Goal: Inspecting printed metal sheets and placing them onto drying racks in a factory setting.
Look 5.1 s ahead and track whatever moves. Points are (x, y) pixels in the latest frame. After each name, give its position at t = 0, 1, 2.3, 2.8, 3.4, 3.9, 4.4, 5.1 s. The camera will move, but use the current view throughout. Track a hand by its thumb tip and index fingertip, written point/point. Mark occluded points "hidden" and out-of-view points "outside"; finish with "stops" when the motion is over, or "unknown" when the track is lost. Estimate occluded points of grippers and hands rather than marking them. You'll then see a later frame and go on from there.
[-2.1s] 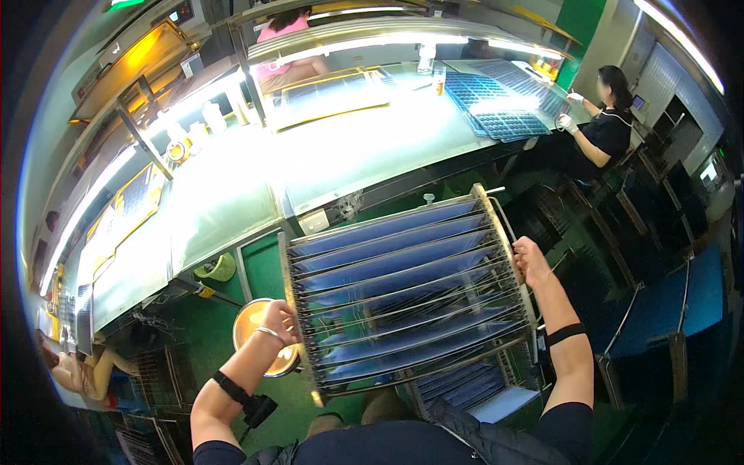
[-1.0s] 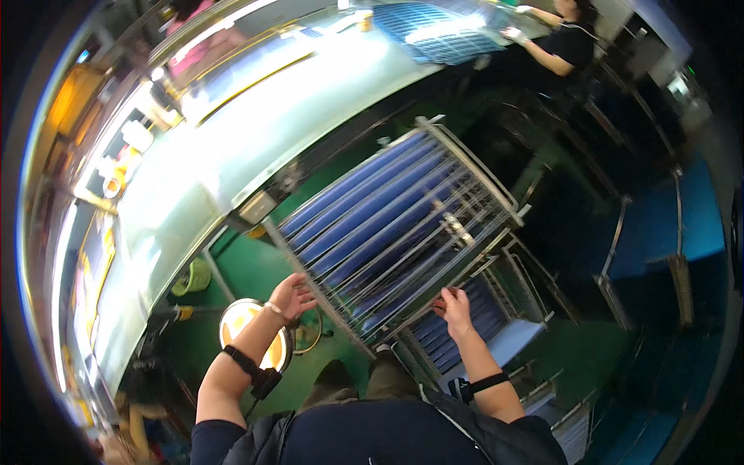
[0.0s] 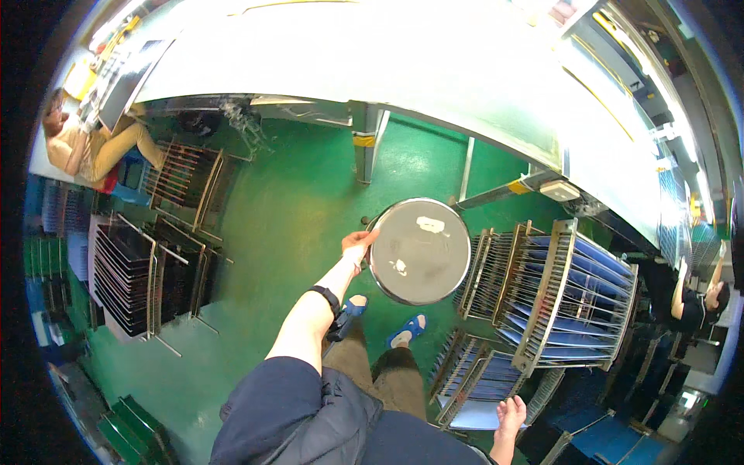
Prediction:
metal drying rack of blue sheets: (578, 299) (578, 299) (564, 307) (555, 312) (520, 432) outside outside outside
round metal rolling stool: (418, 251) (248, 221) hidden hidden hidden hidden hidden hidden
left hand: (377, 232)/(373, 238) (222, 221)/(213, 223) (599, 238)/(586, 242) (595, 247)/(587, 256) (604, 383)/(587, 389) outside outside outside
right hand: (511, 400)/(516, 396) (466, 398)/(471, 390) (554, 365)/(549, 360) (546, 367)/(541, 363) outside outside outside outside

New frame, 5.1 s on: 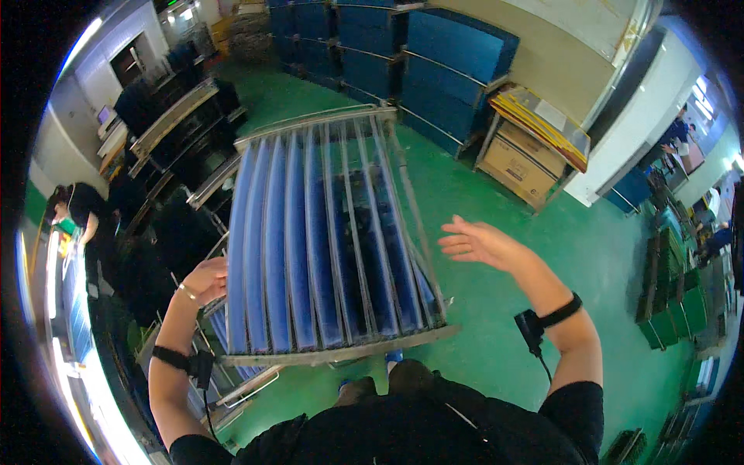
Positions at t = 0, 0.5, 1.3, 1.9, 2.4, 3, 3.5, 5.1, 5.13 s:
stacked pair of metal racks with gray sheets: hidden (181, 383) (181, 383) (181, 383) (181, 383) (181, 383) (194, 394) (257, 442) (258, 441)
left hand: (230, 264)/(242, 265) (149, 276)/(159, 270) (247, 460)/(250, 460) (212, 428)/(217, 423) (220, 429)/(226, 428) (240, 430)/(246, 426) (229, 416)/(231, 409) (333, 457)/(331, 453) (331, 453)/(329, 449)
right hand: (460, 218)/(445, 231) (467, 264)/(464, 252) (275, 396)/(269, 388) (285, 429)/(286, 420) (295, 410)/(295, 401) (307, 409)/(313, 401) (313, 411)/(320, 404) (433, 376)/(435, 367) (438, 370)/(440, 362)

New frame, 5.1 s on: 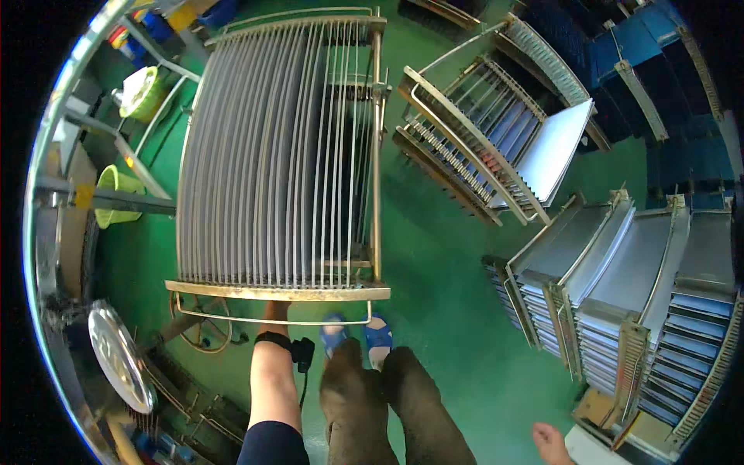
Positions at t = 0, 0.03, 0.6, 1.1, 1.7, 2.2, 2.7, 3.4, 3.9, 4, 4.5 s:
stacked pair of metal racks with gray sheets: (281, 163) (286, 166) (308, 267) (336, 361) (376, 418) (367, 420) (375, 420) (361, 410) (371, 418) (370, 412) (355, 396)
left hand: (272, 289)/(276, 281) (280, 284)/(282, 276) (324, 326)/(322, 318) (339, 358)/(341, 354) (372, 403)/(375, 396) (373, 411)/(367, 396) (380, 412)/(373, 399) (376, 408)/(372, 397) (393, 413)/(383, 400) (391, 409)/(385, 396) (379, 402)/(378, 391)
right hand: (533, 438)/(534, 431) (538, 438)/(539, 432) outside/(527, 462) outside outside outside outside outside outside outside outside

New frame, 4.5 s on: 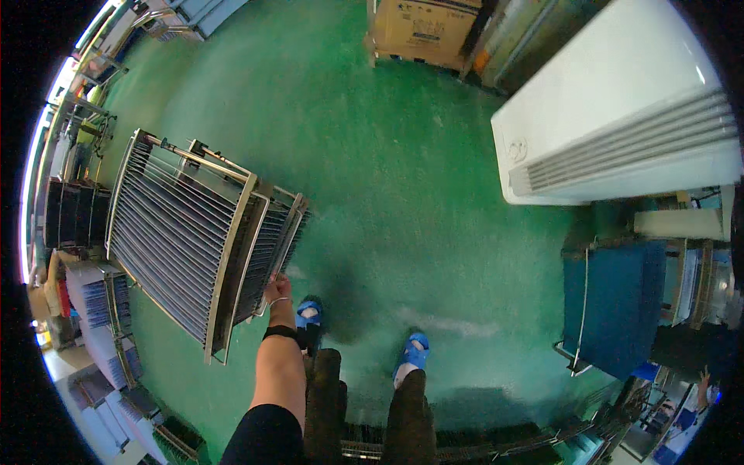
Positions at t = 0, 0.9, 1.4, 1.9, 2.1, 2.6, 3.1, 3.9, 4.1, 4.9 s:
stacked pair of metal racks with gray sheets: (195, 242) (144, 208) stops
left hand: (273, 283)/(267, 273) (447, 293)/(460, 284) (87, 204)/(106, 171) (55, 264)/(60, 258) (48, 275)/(53, 271) (59, 242)/(62, 238) (58, 180)/(61, 176) (82, 100)/(86, 99) (95, 83)/(99, 83) (129, 43)/(132, 45)
right hand: outside outside outside (326, 460)/(331, 457) (296, 449)/(299, 449) (139, 361)/(152, 354) (114, 345)/(124, 348) (85, 300)/(90, 302) (76, 259)/(82, 266) (62, 210)/(65, 218)

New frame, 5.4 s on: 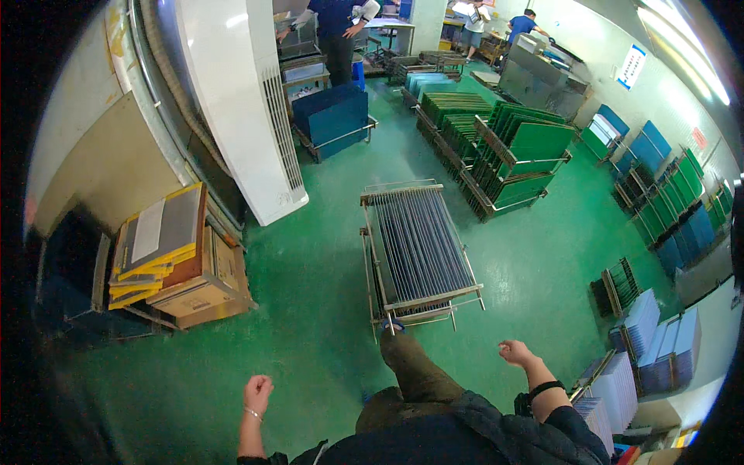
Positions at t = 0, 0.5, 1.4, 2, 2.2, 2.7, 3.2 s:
left hand: (268, 382)/(268, 380) (258, 381)/(257, 379) (321, 270)/(319, 270) (337, 248)/(336, 249) (335, 247)/(334, 248) (328, 238)/(327, 239) (351, 201)/(350, 201)
right hand: (501, 352)/(501, 345) (497, 335)/(498, 329) (502, 241)/(502, 239) (522, 254)/(522, 251) (523, 243)/(523, 241) (532, 232)/(531, 230) (547, 288)/(547, 285)

